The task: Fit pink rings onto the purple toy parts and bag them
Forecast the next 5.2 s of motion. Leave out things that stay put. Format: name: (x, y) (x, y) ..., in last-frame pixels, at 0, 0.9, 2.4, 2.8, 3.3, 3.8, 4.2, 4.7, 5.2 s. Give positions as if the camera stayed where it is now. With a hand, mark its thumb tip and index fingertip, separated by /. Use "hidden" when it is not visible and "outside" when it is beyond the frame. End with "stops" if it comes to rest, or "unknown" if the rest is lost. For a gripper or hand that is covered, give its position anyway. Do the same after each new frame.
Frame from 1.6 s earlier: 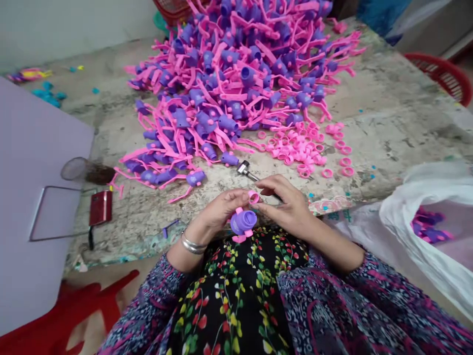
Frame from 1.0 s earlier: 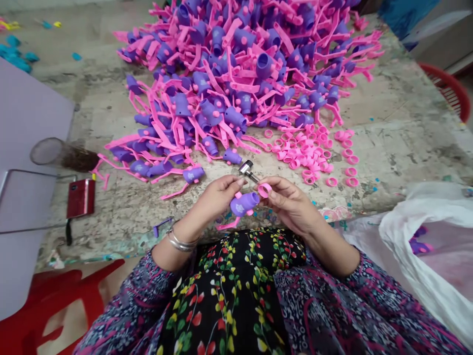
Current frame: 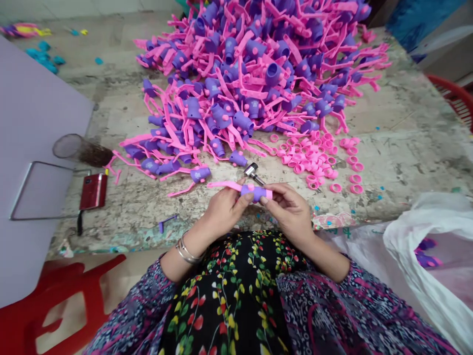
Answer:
purple toy body with pink legs: (250, 192) (250, 206) (250, 210) (251, 210) (250, 208) (248, 207) (249, 206) (247, 204) (245, 203)
pink ring: (268, 194) (275, 201) (272, 202) (269, 203) (265, 204) (264, 206) stops
left hand: (251, 193)/(249, 189) (252, 193)/(252, 220) (250, 196)/(247, 225) (251, 198)/(248, 226) (251, 198)/(241, 224) (253, 199)/(244, 219) (254, 197)/(241, 219) (254, 198)/(245, 214) (254, 199)/(240, 210)
right hand: (262, 199)/(263, 188) (270, 207)/(272, 194) (277, 205)/(271, 193) (274, 206)/(273, 196) (268, 208)/(266, 195) (264, 210)/(262, 199) (263, 209)/(262, 199) (262, 207)/(262, 199) (259, 207)/(256, 198)

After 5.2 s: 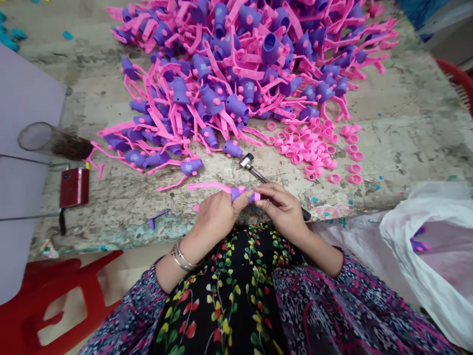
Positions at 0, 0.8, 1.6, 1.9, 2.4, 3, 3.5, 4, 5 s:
purple toy body with pink legs: (240, 196) (242, 197) (247, 205) (249, 207) (249, 206) (250, 210) (248, 203) (253, 211) (254, 211)
pink ring: (257, 197) (259, 200) (264, 206) (264, 207) (263, 205) (263, 210) hidden hidden (265, 211)
left hand: (249, 192)/(236, 203) (249, 192)/(236, 200) (246, 189)/(248, 214) (251, 192)/(248, 214) (251, 193)/(244, 214) (252, 196)/(244, 220) (254, 195)/(248, 212) (255, 196)/(245, 222) (253, 198)/(251, 217)
right hand: (255, 200)/(252, 191) (257, 206)/(247, 190) (255, 216)/(253, 192) (254, 218)/(253, 196) (254, 216)/(254, 197) (257, 219)/(253, 207) (263, 198)/(256, 190) (262, 208)/(249, 188) (281, 182)/(257, 191)

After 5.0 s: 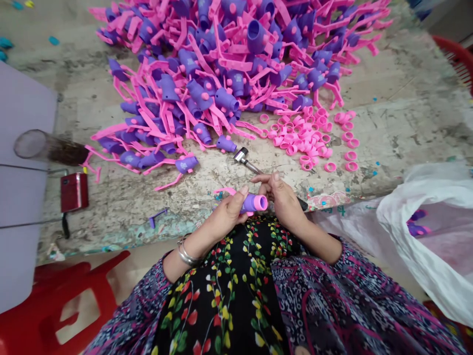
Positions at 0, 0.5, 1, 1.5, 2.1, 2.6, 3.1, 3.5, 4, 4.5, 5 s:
purple toy body with pink legs: (249, 203) (250, 203) (251, 203) (246, 205) (248, 209) (244, 200) (237, 195) (216, 176) (215, 165) (222, 169) (229, 174)
pink ring: (261, 203) (262, 204) (264, 205) (265, 210) (260, 204) (256, 199) (247, 193) (224, 170) (222, 159) (230, 164) (238, 170)
small hammer with black handle: (259, 172) (259, 172) (259, 172) (259, 172) (259, 172) (259, 172) (269, 179) (298, 169) (263, 188) (301, 169) (269, 177)
left hand: (247, 191)/(248, 210) (249, 190)/(248, 213) (250, 189)/(244, 214) (252, 196)/(243, 206) (256, 201)/(246, 203) (243, 187)/(240, 213) (231, 179)/(235, 204) (203, 159)/(217, 181) (203, 153)/(215, 173) unknown
right hand: (273, 173)/(251, 184) (274, 168)/(250, 182) (266, 160)/(248, 175) (255, 161)/(232, 178) (249, 175)/(241, 178) (269, 169)/(259, 170) (276, 188)/(278, 182) (292, 197)/(287, 178) (279, 200)/(274, 180) (285, 194)/(282, 173) (279, 187)/(277, 173)

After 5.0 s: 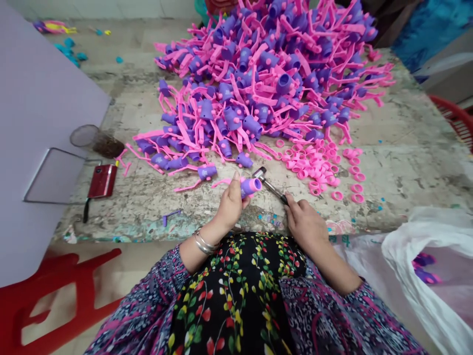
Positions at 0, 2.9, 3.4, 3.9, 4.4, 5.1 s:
purple toy body with pink leg: (206, 172) (206, 172) (206, 172) (207, 172) (233, 192) (263, 205)
left hand: (239, 171)/(246, 186) (264, 218)/(265, 215) (263, 219)/(265, 216) (203, 179)/(197, 165) (232, 200)/(228, 185) (251, 210)/(248, 209)

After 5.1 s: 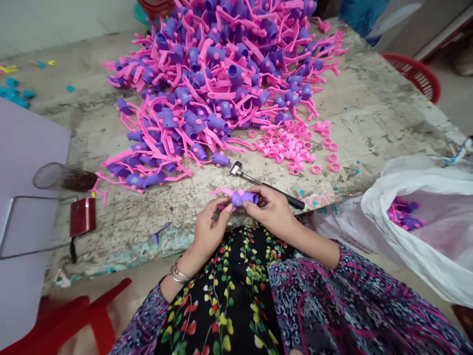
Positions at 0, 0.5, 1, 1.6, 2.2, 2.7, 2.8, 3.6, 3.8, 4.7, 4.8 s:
purple toy body with pink leg: (243, 198) (239, 204) (232, 197) (226, 195) (230, 202) (236, 204) (237, 205) stops
pink ring: hidden hidden hidden (244, 194) (260, 187) (261, 197) (262, 197) (270, 205) stops
left hand: (231, 207)/(230, 206) (236, 192)/(238, 214) (228, 180)/(239, 201) (243, 206)/(247, 186) (225, 187)/(251, 191) (229, 193)/(251, 205) (230, 193)/(251, 204) (231, 196)/(250, 207) stops
right hand: (243, 204)/(242, 196) (246, 206)/(242, 195) (286, 167)/(284, 168) (248, 200)/(250, 182) (266, 187)/(257, 181) (270, 197)/(259, 188) (270, 199)/(259, 189) (278, 202)/(269, 198) (278, 206)/(269, 202) (278, 203)/(266, 197) (277, 203)/(266, 198)

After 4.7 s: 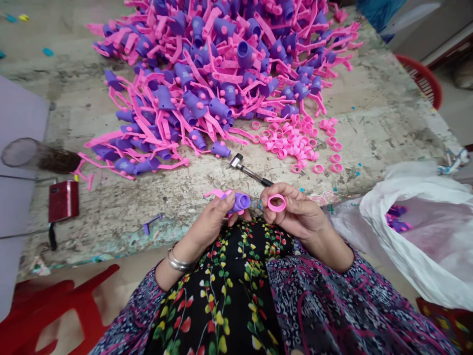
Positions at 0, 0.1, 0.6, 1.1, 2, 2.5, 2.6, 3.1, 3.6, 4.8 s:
pink ring: (276, 203) (276, 203) (272, 202) (271, 192) (266, 188) (264, 192) (263, 193) (262, 196) (260, 197) (257, 199)
left hand: (234, 192)/(252, 201) (234, 193)/(253, 200) (236, 194)/(253, 201) (236, 193)/(253, 206) (237, 191)/(251, 210) (237, 191)/(253, 207) (236, 191)/(252, 207) (239, 192)/(249, 214) (245, 193)/(248, 217) (249, 196)/(241, 225)
right hand: (286, 202)/(271, 194) (285, 202)/(271, 195) (280, 204)/(266, 190) (278, 189)/(269, 188) (271, 188)/(266, 187) (268, 191)/(265, 185) (268, 191)/(264, 185) (266, 195)/(262, 190) (265, 197)/(258, 189) (260, 202)/(257, 193)

